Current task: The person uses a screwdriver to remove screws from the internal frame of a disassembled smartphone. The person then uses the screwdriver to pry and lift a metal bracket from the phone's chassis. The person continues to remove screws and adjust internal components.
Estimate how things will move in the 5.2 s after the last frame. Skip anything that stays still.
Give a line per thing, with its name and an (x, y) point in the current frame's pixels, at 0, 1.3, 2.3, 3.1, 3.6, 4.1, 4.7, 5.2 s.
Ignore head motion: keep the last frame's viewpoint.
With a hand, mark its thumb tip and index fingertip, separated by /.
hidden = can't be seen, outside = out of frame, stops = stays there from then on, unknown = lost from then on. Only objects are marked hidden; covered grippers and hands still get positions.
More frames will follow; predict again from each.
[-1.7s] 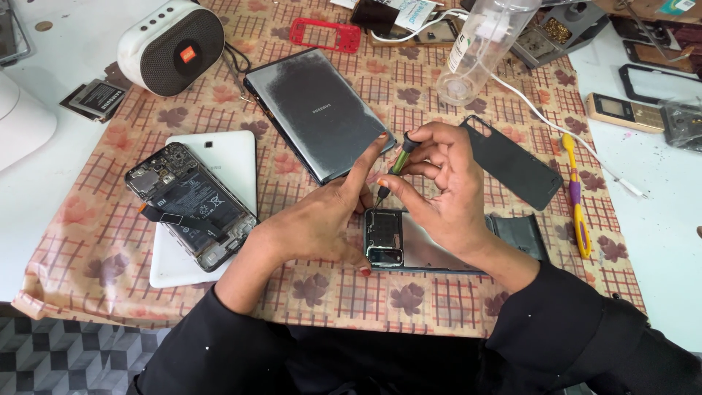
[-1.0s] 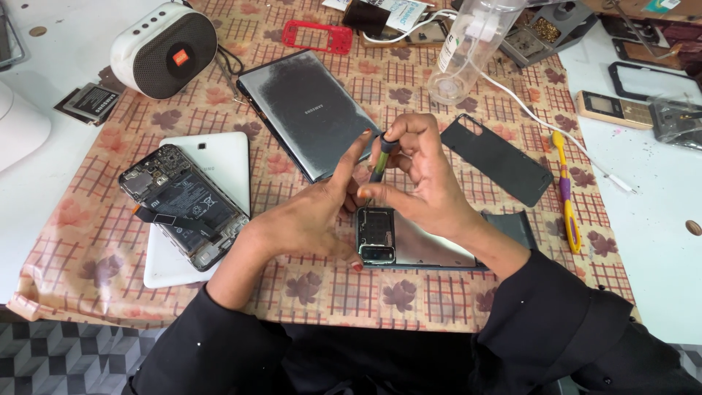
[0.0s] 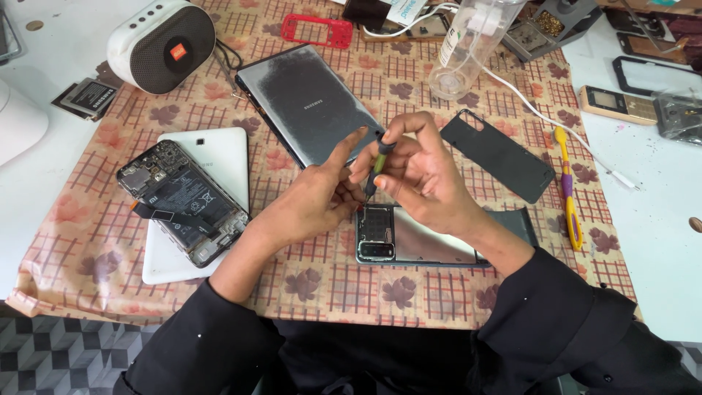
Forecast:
green and black screwdriver: (378, 166) (383, 162) (379, 159) (380, 160) (378, 160) (380, 162) (389, 169) (420, 175)
left hand: (349, 206)/(362, 129) (353, 205)/(362, 129) (349, 207)/(359, 130) (352, 202)/(359, 141) (348, 208)/(368, 142) (342, 196)/(360, 167) (343, 205)/(358, 188) (344, 217)/(352, 207)
right hand: (374, 184)/(389, 143) (370, 183)/(398, 130) (377, 180)/(386, 127) (374, 180)/(390, 129) (371, 180)/(386, 128) (366, 184)/(392, 128) (377, 184)/(407, 135) (403, 194)/(445, 142)

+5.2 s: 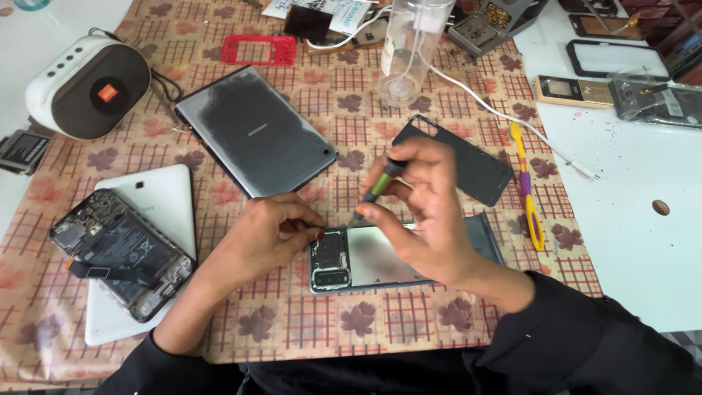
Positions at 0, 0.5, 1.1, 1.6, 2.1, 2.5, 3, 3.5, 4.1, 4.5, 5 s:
green and black screwdriver: (377, 189) (607, 202) (548, 215) (419, 229) (398, 220) (400, 217) (399, 221) (398, 222) (385, 229) stops
opened Mi phone with exposed battery: (123, 253) (123, 253) (123, 253) (123, 253) (122, 243) (132, 237) stops
left hand: (315, 235)/(322, 223) (378, 250)/(383, 242) (385, 233)/(399, 223) (311, 282)/(351, 229) (338, 275)/(369, 227) (340, 276)/(370, 225) (339, 276)/(368, 227) (339, 278)/(367, 228) (333, 280)/(361, 229) (355, 246)/(361, 226) (357, 255)/(362, 230)
right hand: (365, 209)/(395, 154) (569, 203)/(686, 183) (528, 230)/(607, 192) (419, 253)/(450, 197) (392, 242)/(422, 192) (397, 236)/(423, 190) (392, 240)/(419, 196) (391, 242)/(418, 198) (389, 246)/(392, 202) (398, 247)/(398, 220) (377, 262)/(396, 200)

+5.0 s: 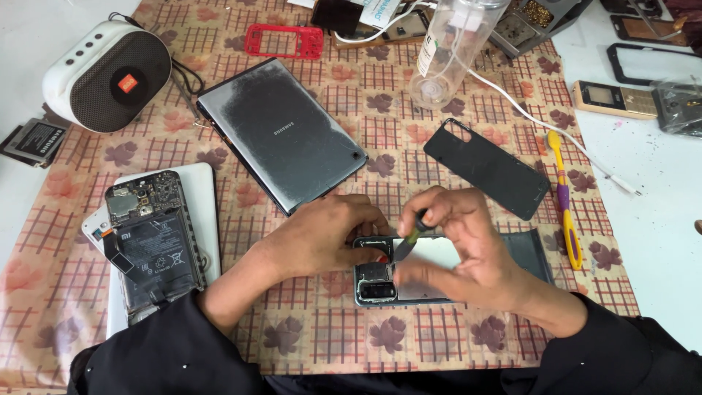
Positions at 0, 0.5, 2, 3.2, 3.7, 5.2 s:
green and black screwdriver: (409, 241) (413, 239) (411, 235) (427, 229) (453, 222) (567, 167)
left hand: (377, 261)/(382, 235) (380, 262)/(381, 232) (380, 259)/(387, 249) (367, 282)/(376, 268) (359, 280)/(364, 268) (354, 273)/(383, 245)
right hand: (400, 271)/(426, 210) (422, 251)/(434, 218) (407, 272)/(434, 213) (420, 257)/(454, 204) (447, 250)/(482, 192) (533, 186)/(636, 143)

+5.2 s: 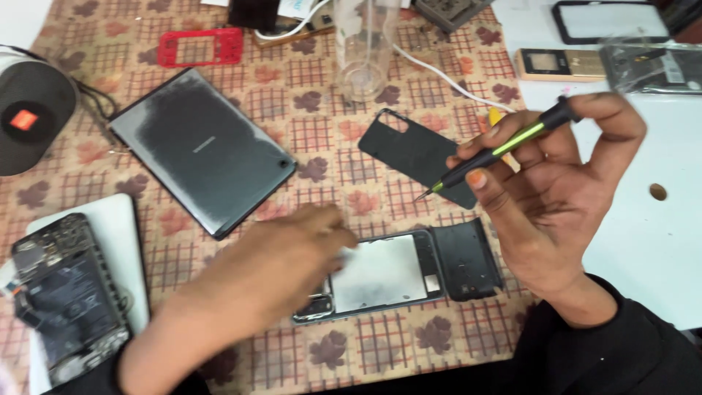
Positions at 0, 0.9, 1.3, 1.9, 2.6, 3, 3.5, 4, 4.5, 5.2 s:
green and black screwdriver: (502, 148) (322, 253) (322, 257) (318, 273) (306, 276) (314, 272) (315, 263) (321, 277) (316, 262) (319, 276)
left hand: (315, 280)/(342, 247) (301, 282)/(316, 245) (304, 282)/(319, 240) (307, 280)/(318, 240) (312, 279)/(318, 237) (314, 277)/(328, 236) (309, 278)/(325, 239) (315, 281)/(324, 239) (312, 273)/(316, 241) (313, 277)/(319, 241)
right hand: (476, 170)/(563, 116) (321, 283)/(328, 230) (317, 290)/(326, 242) (309, 304)/(316, 263) (315, 298)/(301, 270) (324, 291)/(307, 258) (319, 291)/(314, 246) (330, 301)/(313, 268) (318, 290)/(309, 247) (324, 300)/(313, 269)

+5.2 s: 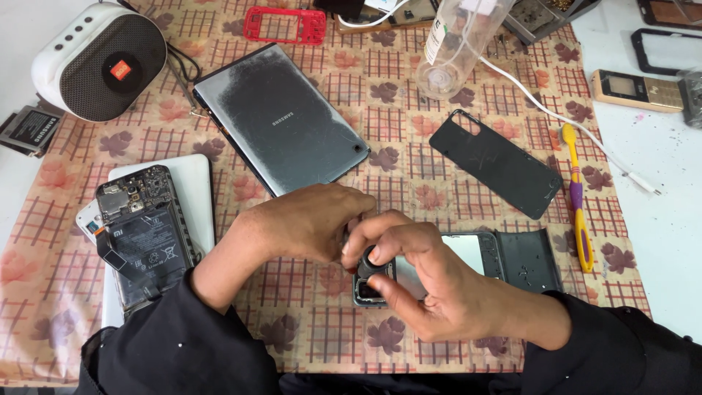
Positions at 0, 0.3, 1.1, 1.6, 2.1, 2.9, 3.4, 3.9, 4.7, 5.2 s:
green and black screwdriver: (372, 264) (377, 252) (434, 219) outside (700, 68) (427, 217) (380, 255) (383, 258) (368, 274) (368, 274)
left hand: (349, 266)/(361, 232) (351, 271)/(364, 230) (364, 257)/(366, 248) (410, 271)/(417, 263) (495, 279)/(506, 272) (342, 235)/(365, 218) (357, 240)/(375, 224) (359, 241)/(379, 221) stops
right hand: (367, 288)/(374, 255) (377, 276)/(387, 238) (426, 239)/(486, 186) outside (628, 95)/outside (416, 242)/(458, 180) (374, 281)/(395, 229) (373, 286)/(398, 231) (360, 305)/(368, 268) (369, 298)/(372, 272)

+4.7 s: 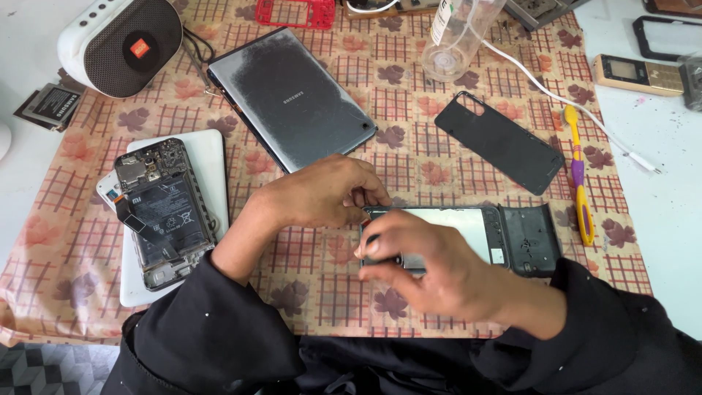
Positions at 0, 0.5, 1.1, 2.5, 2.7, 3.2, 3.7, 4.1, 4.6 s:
green and black screwdriver: (374, 248) (374, 247) (383, 228) (384, 245) (384, 248) (394, 243) (384, 245) (388, 240) (491, 306)
left hand: (363, 222)/(382, 201) (361, 222)/(383, 201) (359, 222)/(382, 202) (366, 226)/(383, 201) (362, 224)/(385, 201) (367, 222)/(386, 201) (365, 223)/(385, 199) (369, 223)/(389, 201) (373, 276)/(417, 209)
right hand: (365, 280)/(374, 239) (375, 274)/(378, 243) (381, 250)/(392, 200) (375, 278)/(392, 225) (386, 266)/(387, 229) (398, 265)/(404, 231) (388, 268)/(396, 238) (387, 267)/(405, 218) (480, 314)/(576, 307)

